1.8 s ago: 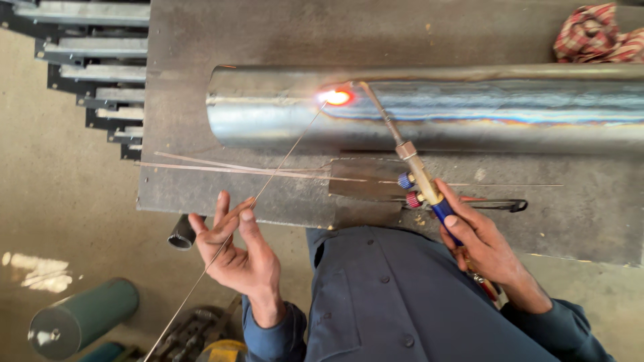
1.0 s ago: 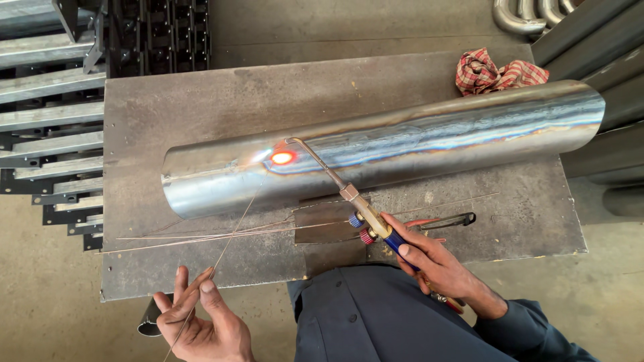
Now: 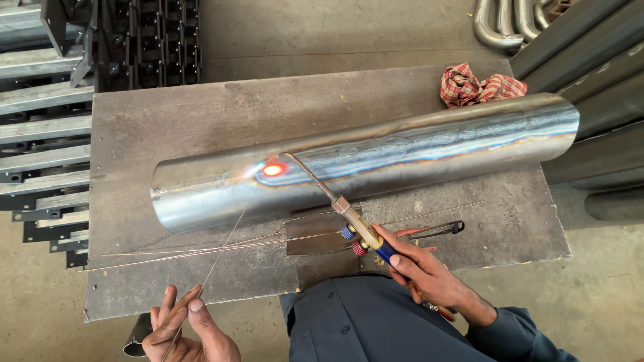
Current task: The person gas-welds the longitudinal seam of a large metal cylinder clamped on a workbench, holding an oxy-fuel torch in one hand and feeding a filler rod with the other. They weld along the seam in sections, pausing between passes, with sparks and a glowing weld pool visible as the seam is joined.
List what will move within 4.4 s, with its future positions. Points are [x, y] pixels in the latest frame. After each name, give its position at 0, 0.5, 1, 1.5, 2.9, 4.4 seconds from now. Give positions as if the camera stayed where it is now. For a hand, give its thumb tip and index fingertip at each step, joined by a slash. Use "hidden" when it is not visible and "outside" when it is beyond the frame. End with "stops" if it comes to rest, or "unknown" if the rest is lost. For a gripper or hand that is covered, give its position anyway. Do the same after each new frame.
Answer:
oxy-fuel torch with blue handle: [356, 222] [356, 223] [357, 220] [361, 219] [353, 219] [276, 273]
thin metal filler rod: [200, 290] [202, 291] [205, 287] [189, 319] [205, 274] [181, 331]
left hand: [192, 298]/[184, 315] [195, 300]/[184, 312] [196, 302]/[185, 313] [198, 303]/[187, 312] [177, 297]/[176, 297] [183, 335]/[194, 326]
right hand: [393, 259]/[377, 227] [393, 259]/[376, 228] [393, 258]/[379, 226] [394, 257]/[380, 225] [390, 260]/[376, 225] [288, 345]/[298, 287]

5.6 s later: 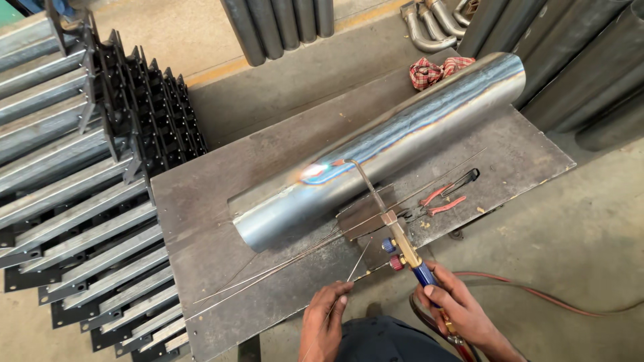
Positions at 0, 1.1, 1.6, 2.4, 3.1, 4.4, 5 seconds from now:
oxy-fuel torch with blue handle: [399, 237] [386, 215] [401, 208] [384, 211] stops
thin metal filler rod: [346, 284] [240, 272] [253, 260] [216, 293] [232, 278] [238, 282] [239, 282]
left hand: [343, 297]/[348, 286] [252, 254]/[257, 238] [250, 272]/[241, 272] [253, 247]/[251, 242] [257, 247]/[251, 253] [263, 247]/[257, 253] [264, 248]/[260, 252]
right hand: [429, 290]/[415, 265] [409, 263]/[406, 227] [434, 249]/[420, 216] [412, 249]/[402, 218] stops

